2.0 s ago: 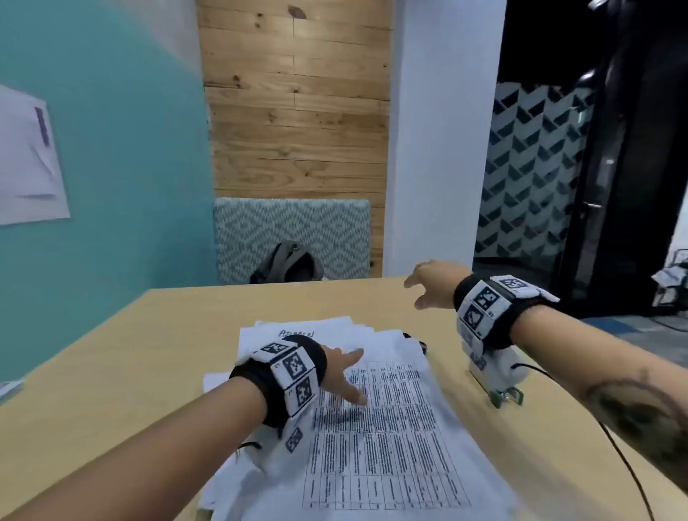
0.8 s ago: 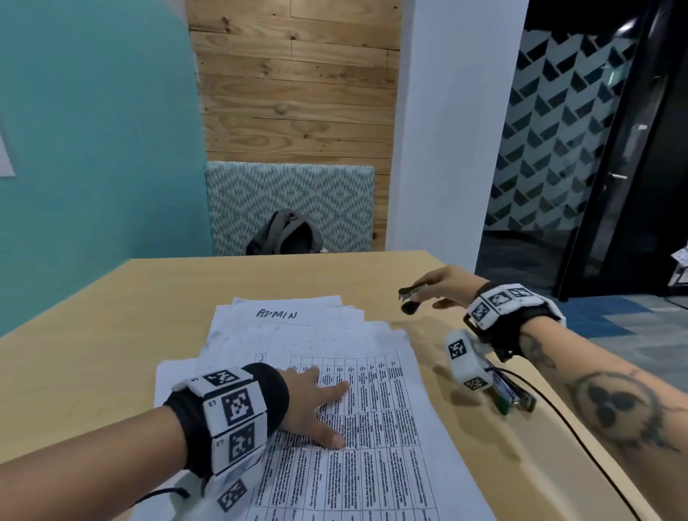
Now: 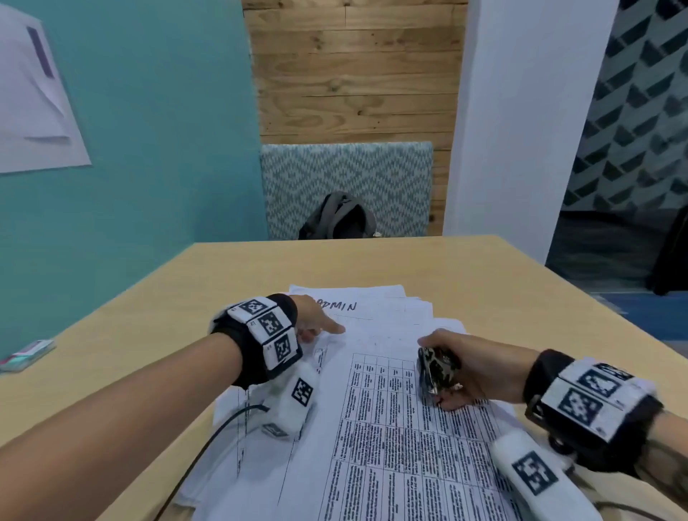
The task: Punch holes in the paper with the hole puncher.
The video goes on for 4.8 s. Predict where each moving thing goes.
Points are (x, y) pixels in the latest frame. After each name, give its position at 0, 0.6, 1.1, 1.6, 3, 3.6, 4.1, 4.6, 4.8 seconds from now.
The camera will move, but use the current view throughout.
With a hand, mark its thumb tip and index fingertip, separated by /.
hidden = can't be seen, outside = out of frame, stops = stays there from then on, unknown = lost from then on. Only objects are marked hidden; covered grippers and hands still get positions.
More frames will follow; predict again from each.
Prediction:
small black staple remover: (437, 371) (420, 323) (389, 228) (389, 196) (379, 235) (377, 236) (377, 239) (378, 236) (380, 234)
stapled document with printed table: (403, 430) (395, 405) (371, 299) (374, 300) (366, 317) (368, 317) (366, 318) (369, 315) (369, 312)
left hand: (342, 334)/(318, 332) (349, 306)/(346, 310) (360, 228)/(353, 219) (342, 235)/(356, 230) (342, 249)/(359, 243) (362, 246)/(364, 230) stops
right hand: (413, 341)/(421, 376) (407, 298)/(405, 320) (367, 229)/(371, 239) (385, 189)/(378, 196) (370, 266)/(367, 225) (367, 268)/(362, 227) (367, 271)/(364, 232) (365, 268)/(364, 231) (367, 267)/(369, 232)

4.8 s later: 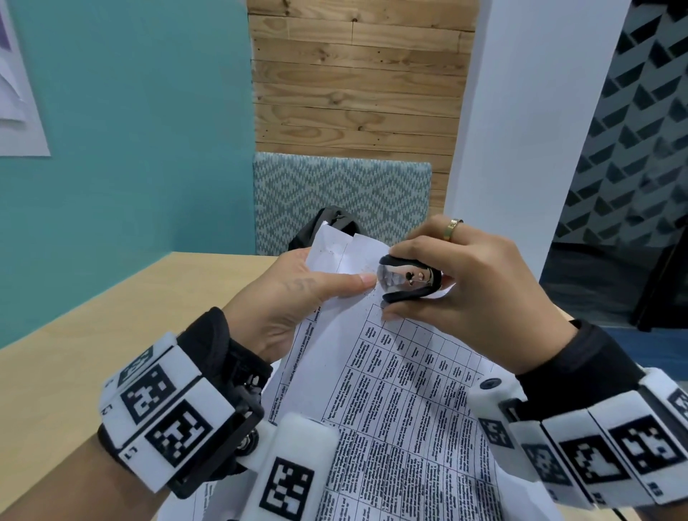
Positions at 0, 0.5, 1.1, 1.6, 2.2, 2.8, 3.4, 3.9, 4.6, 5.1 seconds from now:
small black staple remover: (409, 278) (410, 280) (416, 275) (435, 255) (417, 278) (408, 283) (407, 284) (410, 284) (410, 286) (412, 280)
left hand: (378, 283)/(383, 265) (377, 283)/(383, 265) (397, 292)/(392, 263) (395, 273)/(384, 243) (381, 289)/(385, 269) (383, 297)/(386, 277) (377, 293)/(387, 281) (385, 292)/(386, 281) (391, 292)/(394, 276) (387, 278)/(382, 262)
right hand: (383, 316)/(387, 269) (378, 314)/(387, 270) (375, 308)/(386, 271) (397, 305)/(399, 254) (392, 315)/(395, 268) (380, 316)/(387, 266) (383, 318)/(388, 269) (380, 313)/(395, 274) (379, 305)/(399, 281) (377, 298)/(396, 272)

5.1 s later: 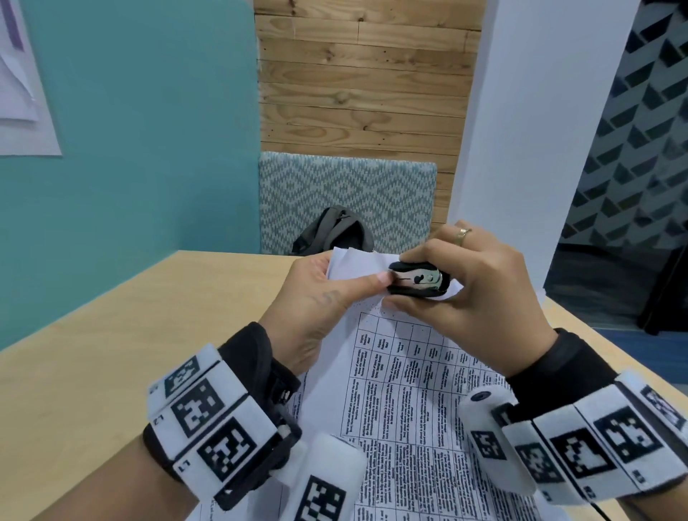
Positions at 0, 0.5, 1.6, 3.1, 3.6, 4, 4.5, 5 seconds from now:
small black staple remover: (418, 279) (418, 274) (428, 265) (481, 280) (491, 262) (419, 357) (400, 413) (469, 401)
stapled document with printed table: (406, 406) (411, 403) (416, 399) (437, 378) (357, 319) outside (4, 436) (4, 436)
left hand: (394, 278)/(389, 262) (388, 279)/(391, 267) (378, 272)/(377, 264) (348, 296)/(342, 277) (263, 240)/(270, 235) (37, 354)/(10, 359) (87, 355)/(76, 309) (345, 391)/(305, 372)
right hand: (383, 297)/(403, 271) (380, 298)/(400, 270) (378, 290)/(403, 264) (490, 313)/(456, 272) (504, 285)/(465, 251) (407, 405)/(396, 368) (388, 462)/(386, 419) (442, 444)/(440, 401)

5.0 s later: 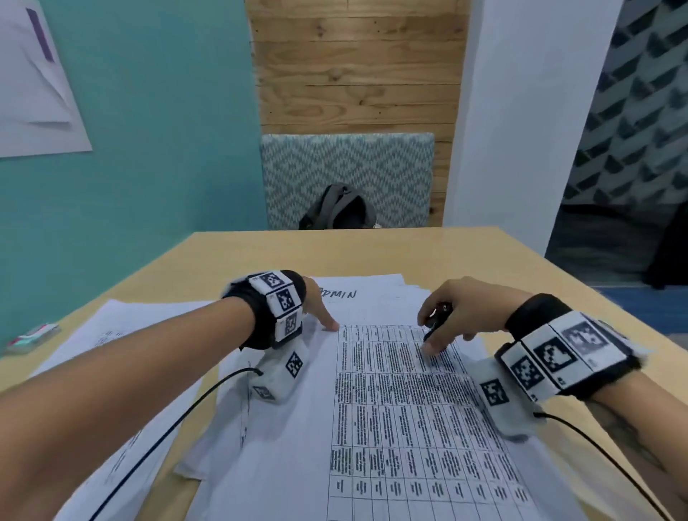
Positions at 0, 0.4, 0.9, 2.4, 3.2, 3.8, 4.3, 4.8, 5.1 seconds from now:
small black staple remover: (437, 319) (440, 306) (466, 274) (483, 233) (446, 239) (409, 231) (407, 239) (409, 238) (413, 237)
stapled document with printed table: (398, 419) (403, 408) (377, 333) (352, 224) (362, 254) (370, 270) (368, 279) (371, 274) (372, 275)
left hand: (343, 325)/(312, 315) (334, 305)/(326, 298) (315, 212)/(317, 224) (302, 175)/(324, 196) (376, 204)/(366, 200) (384, 230)/(375, 246) (387, 232)/(376, 255) (390, 229)/(384, 247) (392, 228)/(389, 247)
right hand: (415, 349)/(417, 323) (417, 332)/(424, 311) (433, 284)/(438, 282) (520, 247)/(463, 233) (450, 262)/(419, 240) (383, 267)/(382, 220) (379, 273)/(380, 228) (383, 271)/(383, 229) (383, 267)/(396, 230)

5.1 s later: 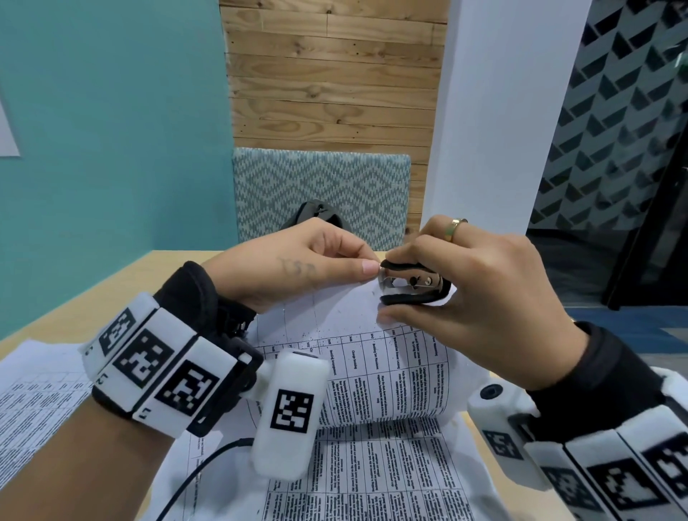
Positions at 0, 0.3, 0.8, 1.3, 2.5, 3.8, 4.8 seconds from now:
small black staple remover: (413, 284) (415, 286) (423, 281) (439, 262) (407, 301) (410, 300) (443, 262)
stapled document with printed table: (374, 360) (374, 359) (373, 358) (381, 361) (370, 381) (372, 376) (383, 357)
left hand: (386, 271)/(382, 293) (389, 272)/(386, 294) (385, 286)/(389, 293) (399, 279)/(390, 284) (376, 292)/(376, 307) (385, 283)/(383, 299) (392, 281)/(402, 286)
right hand: (376, 321)/(391, 273) (381, 317)/(403, 278) (379, 315)/(397, 276) (395, 296)/(404, 261) (382, 343)/(386, 292) (382, 331)/(406, 297) (401, 298)/(409, 262)

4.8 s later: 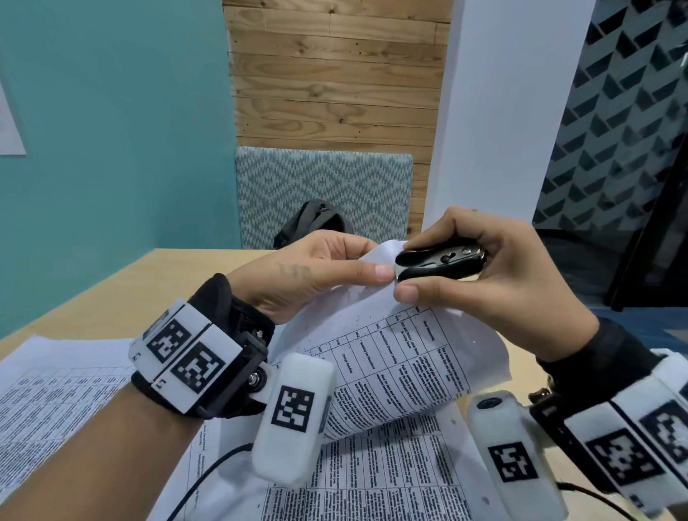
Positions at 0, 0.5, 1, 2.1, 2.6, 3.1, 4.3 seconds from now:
small black staple remover: (441, 261) (471, 253) (473, 300) (495, 251) (417, 341) (403, 380) (435, 377)
stapled document with printed table: (382, 354) (368, 359) (387, 348) (329, 81) outside outside outside
left hand: (391, 279)/(401, 284) (374, 277)/(365, 284) (389, 282)/(397, 263) (212, 113)/(202, 118) (18, 337)/(4, 328) outside (323, 322)/(319, 327)
right hand: (400, 297)/(408, 261) (430, 293)/(437, 261) (488, 352)/(432, 307) (463, 284)/(458, 254) (394, 373)/(363, 338) (369, 413)/(376, 400) (419, 391)/(422, 369)

